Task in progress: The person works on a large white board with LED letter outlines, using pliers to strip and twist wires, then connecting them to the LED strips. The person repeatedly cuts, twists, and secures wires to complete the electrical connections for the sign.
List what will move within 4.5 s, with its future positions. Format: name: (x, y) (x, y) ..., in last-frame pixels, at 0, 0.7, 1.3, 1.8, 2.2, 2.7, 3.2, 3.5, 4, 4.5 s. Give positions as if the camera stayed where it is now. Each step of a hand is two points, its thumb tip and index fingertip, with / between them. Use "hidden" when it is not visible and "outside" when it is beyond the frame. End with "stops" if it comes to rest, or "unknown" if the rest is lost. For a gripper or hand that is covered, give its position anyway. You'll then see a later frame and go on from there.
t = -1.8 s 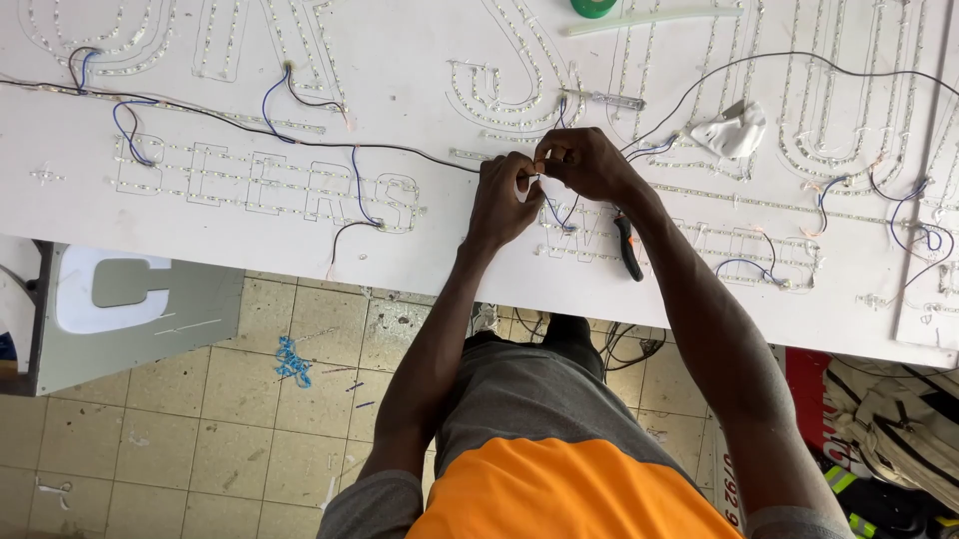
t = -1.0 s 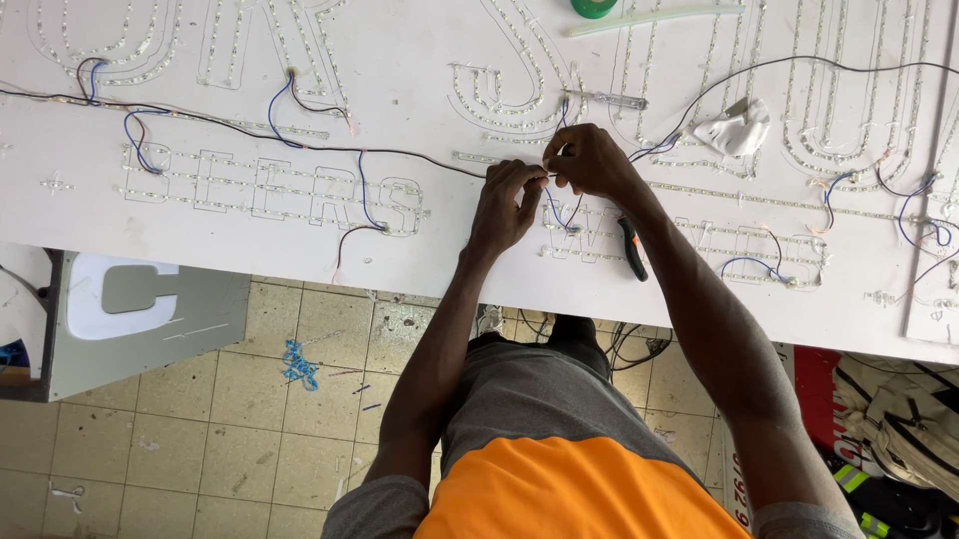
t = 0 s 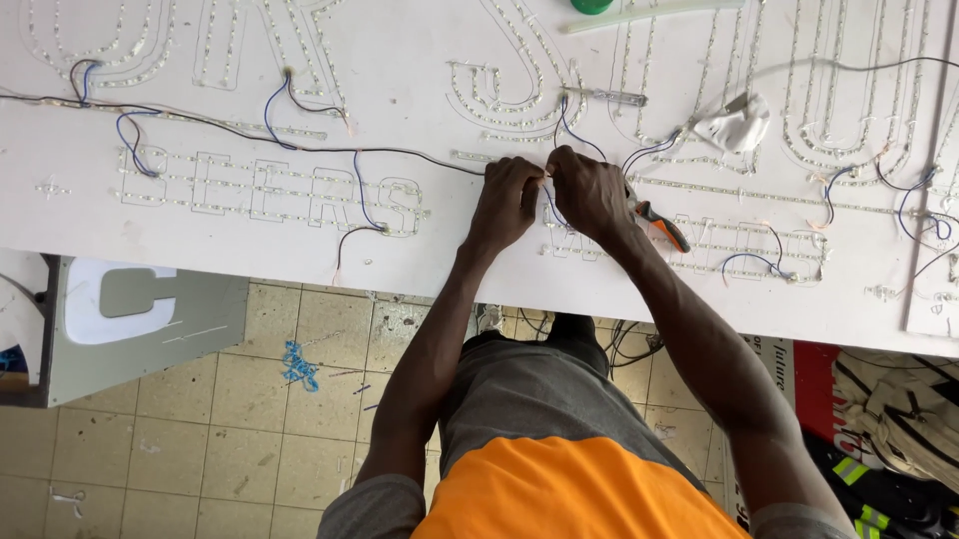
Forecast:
left hand: (540, 179)/(547, 179) (537, 175)/(539, 179) (542, 177)/(542, 182) (537, 160)/(537, 174) (526, 169)/(523, 164) (537, 190)/(544, 191) (533, 193)/(540, 194) (533, 201)/(540, 200) (535, 192)/(543, 189) (531, 191)/(536, 198)
right hand: (550, 165)/(553, 170) (543, 183)/(542, 180) (550, 166)/(552, 165) (545, 191)/(551, 165) (548, 178)/(538, 173) (550, 189)/(555, 205) (537, 182)/(546, 190) (589, 119)/(589, 129) (545, 193)/(546, 181) (556, 192)/(546, 193)

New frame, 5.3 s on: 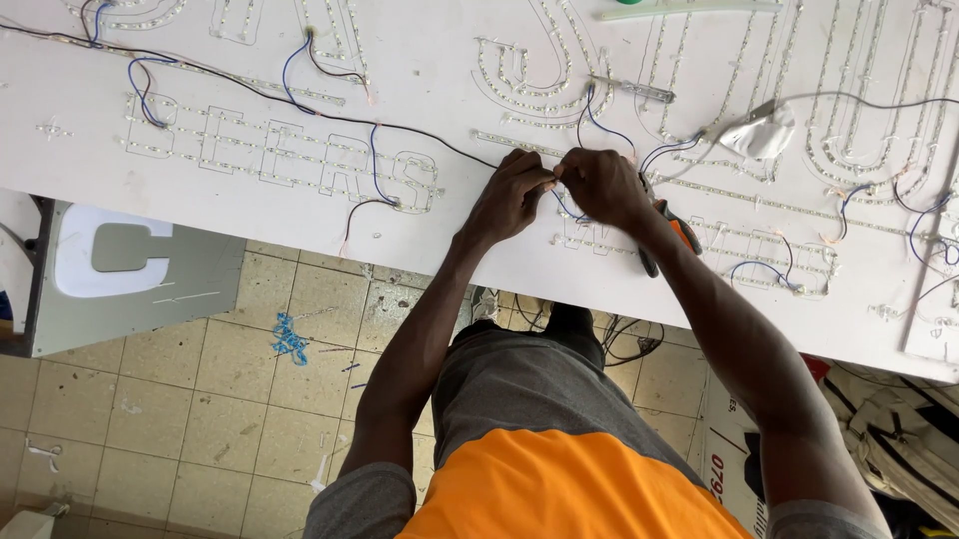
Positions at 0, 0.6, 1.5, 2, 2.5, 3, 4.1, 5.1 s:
left hand: (550, 181)/(556, 186) (548, 181)/(551, 189) (544, 180)/(549, 189) (548, 183)/(549, 188) (544, 181)/(554, 185) (543, 181)/(553, 182) (549, 181)/(551, 185) (507, 141)/(521, 147)
right hand: (562, 169)/(569, 183) (571, 187)/(564, 182) (558, 180)/(562, 181) (562, 183)/(559, 184) (568, 192)/(563, 175) (560, 175)/(562, 191) (558, 182)/(564, 180) (563, 167)/(563, 175)

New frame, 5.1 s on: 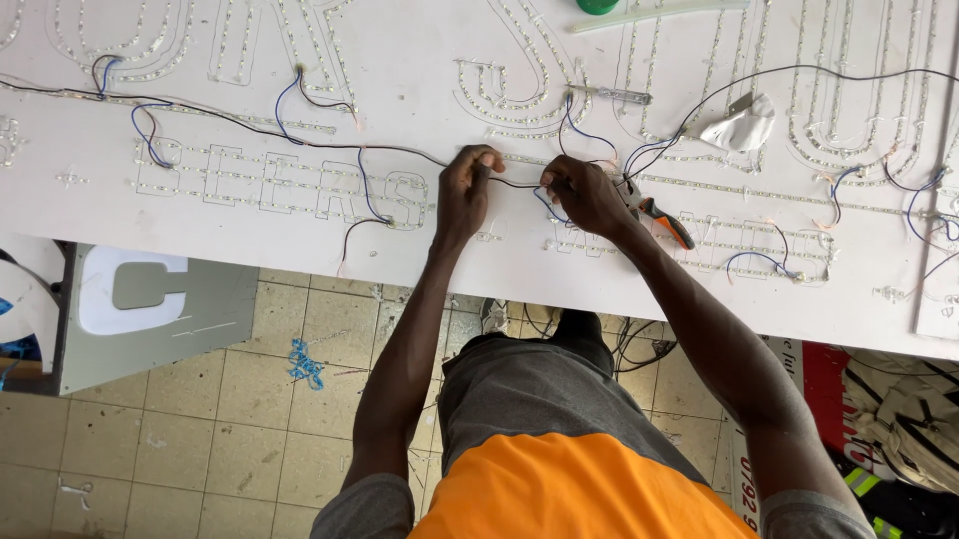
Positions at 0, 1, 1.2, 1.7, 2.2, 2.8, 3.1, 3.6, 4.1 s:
long black wire: (530, 186) (539, 188) (532, 182) (532, 186) (545, 191) (569, 190) (576, 188) (587, 188) (585, 200)
left hand: (486, 155)/(500, 160) (532, 188)/(537, 192) (525, 176)/(526, 182) (340, 93)/(322, 99) (576, 136)/(646, 43) (589, 197)/(588, 182) (599, 202)/(607, 156) (594, 191)/(603, 139) (578, 203)/(590, 203)
right hand: (544, 175)/(546, 183) (558, 195)/(561, 180) (558, 189)/(556, 172) (567, 193)/(566, 182) (624, 167)/(618, 177) (620, 210)/(635, 189) (621, 197)/(623, 193) (602, 170)/(615, 150) (710, 106)/(708, 109)

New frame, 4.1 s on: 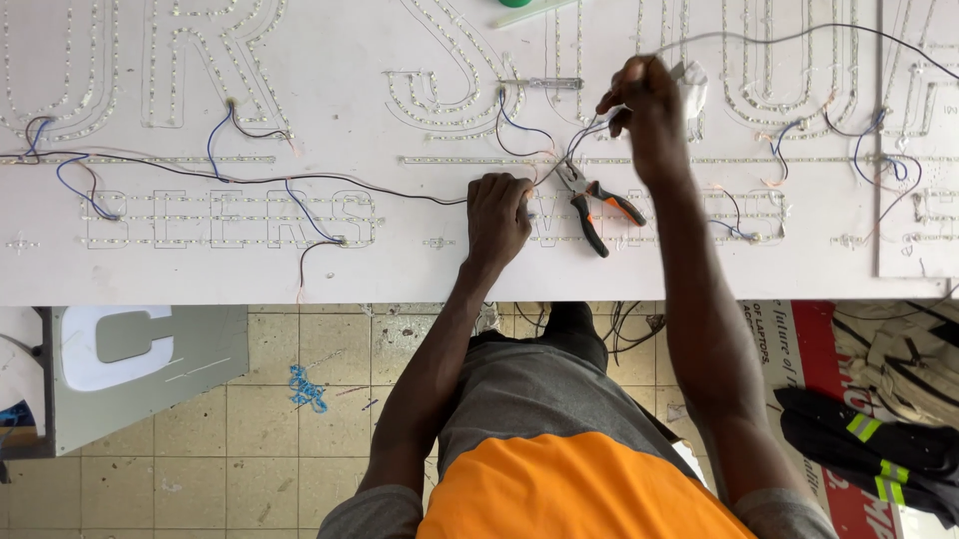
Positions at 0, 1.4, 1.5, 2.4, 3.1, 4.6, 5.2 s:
orange and black pliers: (595, 202) (595, 202) (595, 202) (595, 202) (595, 202) (659, 180) (627, 159)
long black wire: (517, 192) (515, 199) (513, 198) (510, 191) (510, 191) (528, 177) (518, 158)
left hand: (518, 195)/(529, 193) (513, 189)/(523, 182) (512, 189)/(521, 180) (493, 167)/(486, 146) (567, 192)/(568, 177) (520, 179)/(535, 175) (530, 160)/(544, 132)
right hand: (625, 81)/(623, 85) (575, 104)/(567, 106) (622, 61)/(616, 68) (681, 152)/(682, 133) (674, 176)/(693, 127) (672, 189)/(633, 163) (607, 181)/(599, 167)

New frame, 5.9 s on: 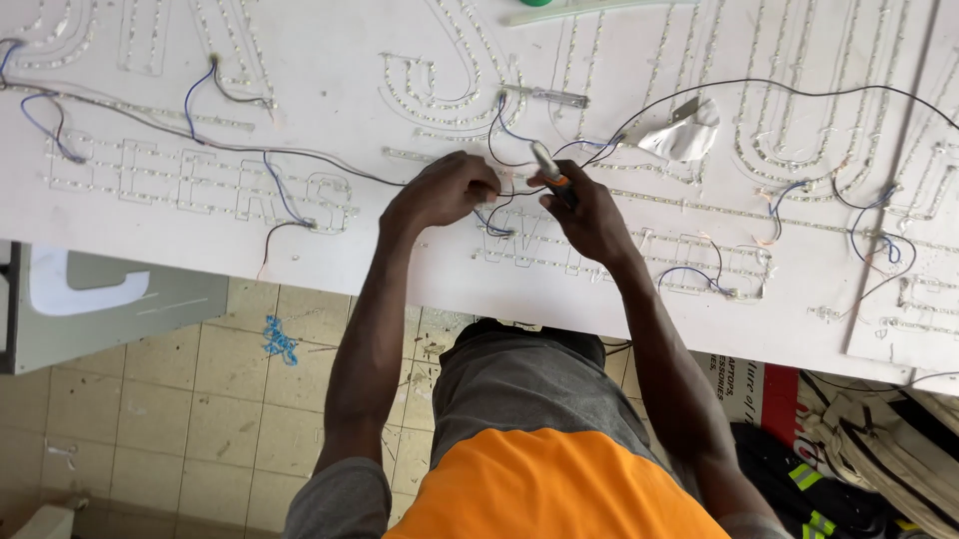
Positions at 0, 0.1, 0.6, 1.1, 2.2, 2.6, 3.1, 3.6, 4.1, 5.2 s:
orange and black pliers: (556, 178) (531, 175) (544, 173) (563, 179) (564, 170) (571, 177) (572, 180) (571, 176) (562, 169) (577, 240)
long black wire: (496, 193) (493, 190) (501, 177) (503, 180) (473, 178) (471, 178) (484, 179) (496, 178) (470, 176) (497, 179)
left hand: (494, 195)/(501, 196) (490, 188)/(498, 192) (500, 171)/(500, 167) (543, 143)/(542, 147) (482, 226)/(482, 219) (395, 202)/(385, 196) (532, 139)/(509, 125) (509, 149)/(527, 131) (436, 212)/(469, 188) (504, 181)/(510, 177)
right hand: (537, 201)/(539, 169) (529, 197)/(527, 168) (543, 198)/(549, 169) (549, 199)/(566, 174) (545, 185)/(565, 160) (551, 191)/(570, 165) (553, 196)/(575, 170) (551, 191)/(574, 166) (552, 189)/(566, 161) (571, 250)/(566, 221)

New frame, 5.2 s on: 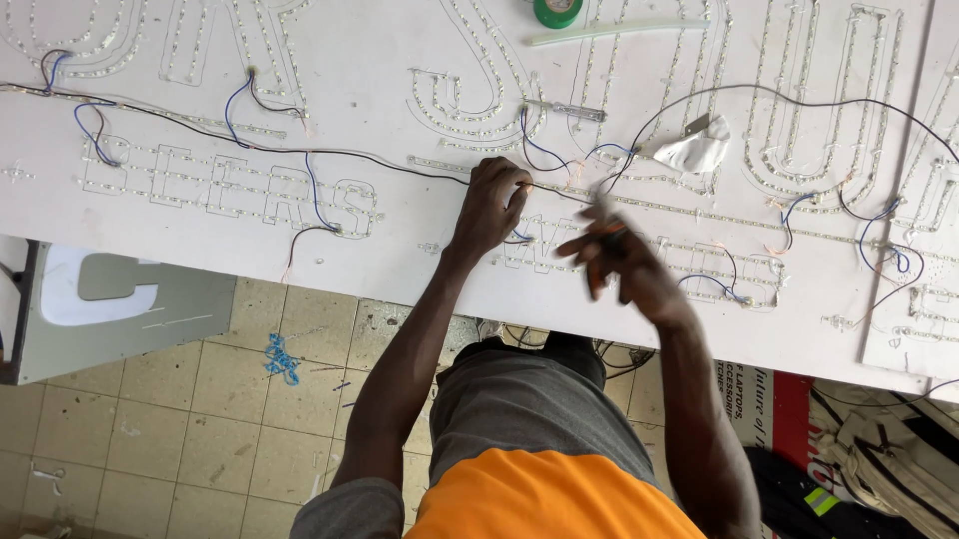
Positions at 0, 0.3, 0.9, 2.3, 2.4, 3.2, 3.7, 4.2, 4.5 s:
orange and black pliers: (602, 237) (549, 236) (550, 232) (567, 189) (570, 208) (540, 211) (533, 206) (533, 210) (534, 202)
long black wire: (521, 183) (520, 176) (521, 172) (518, 176) (514, 177) (512, 176) (510, 183) (494, 190) (503, 191)
left hand: (526, 187)/(532, 183) (516, 179)/(527, 151) (517, 171)/(524, 141) (517, 177)/(532, 162) (511, 177)/(523, 157) (509, 176)/(511, 152) (509, 186)/(516, 161) (479, 243)/(501, 225) (513, 229)/(513, 208)
right hand: (595, 249)/(589, 222) (538, 253)/(533, 220) (531, 231)/(530, 227) (548, 182)/(560, 161) (547, 212)/(553, 185) (538, 251)/(533, 209) (528, 220)/(525, 192) (517, 234)/(513, 202) (527, 236)/(524, 205)

